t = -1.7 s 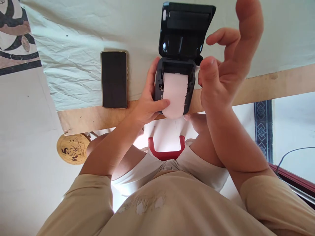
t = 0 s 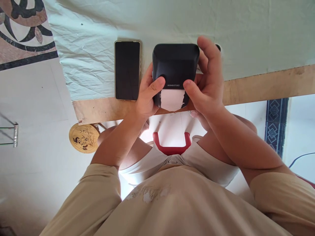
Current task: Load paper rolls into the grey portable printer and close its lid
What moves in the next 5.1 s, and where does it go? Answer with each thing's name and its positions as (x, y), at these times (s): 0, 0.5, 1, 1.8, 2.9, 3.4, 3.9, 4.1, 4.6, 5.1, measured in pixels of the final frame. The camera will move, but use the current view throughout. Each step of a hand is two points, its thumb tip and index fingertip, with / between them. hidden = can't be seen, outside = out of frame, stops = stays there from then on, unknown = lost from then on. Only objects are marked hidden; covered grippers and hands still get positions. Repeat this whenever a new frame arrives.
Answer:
grey portable printer: (175, 75) (176, 75) (178, 73) (179, 74) (178, 72) (177, 74) (180, 73) stops
white paper roll with small core: (172, 99) (174, 98) (176, 96) (178, 97) (182, 71) (213, 47) (240, 28) (247, 24) (240, 27) (240, 27)
white paper roll with wide black core: (218, 49) (218, 49) (218, 49) (218, 49) (218, 49) (218, 49) (218, 49) (218, 49) (212, 53) hidden
left hand: (161, 73)/(165, 70) (165, 74)/(169, 71) (156, 62)/(174, 62) (156, 60)/(176, 60) (168, 67)/(174, 59) stops

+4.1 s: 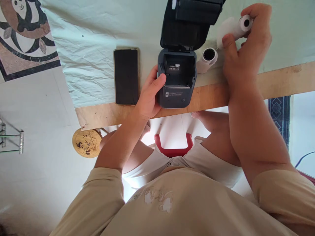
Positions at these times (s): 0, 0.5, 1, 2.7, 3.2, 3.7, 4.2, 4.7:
white paper roll with small core: (240, 28) (232, 33) stops
white paper roll with wide black core: (207, 60) (206, 58) hidden (177, 81) (177, 93) (174, 98) (176, 98) (173, 99)
left hand: (164, 72)/(172, 65) (165, 73)/(172, 65) (165, 72)/(171, 65) (174, 85)/(170, 67) (175, 89)/(168, 64) (166, 78)/(171, 72) (155, 67)/(176, 68) (153, 70)/(169, 68)
right hand: (224, 47)/(235, 21) (203, 67)/(201, 43) unknown

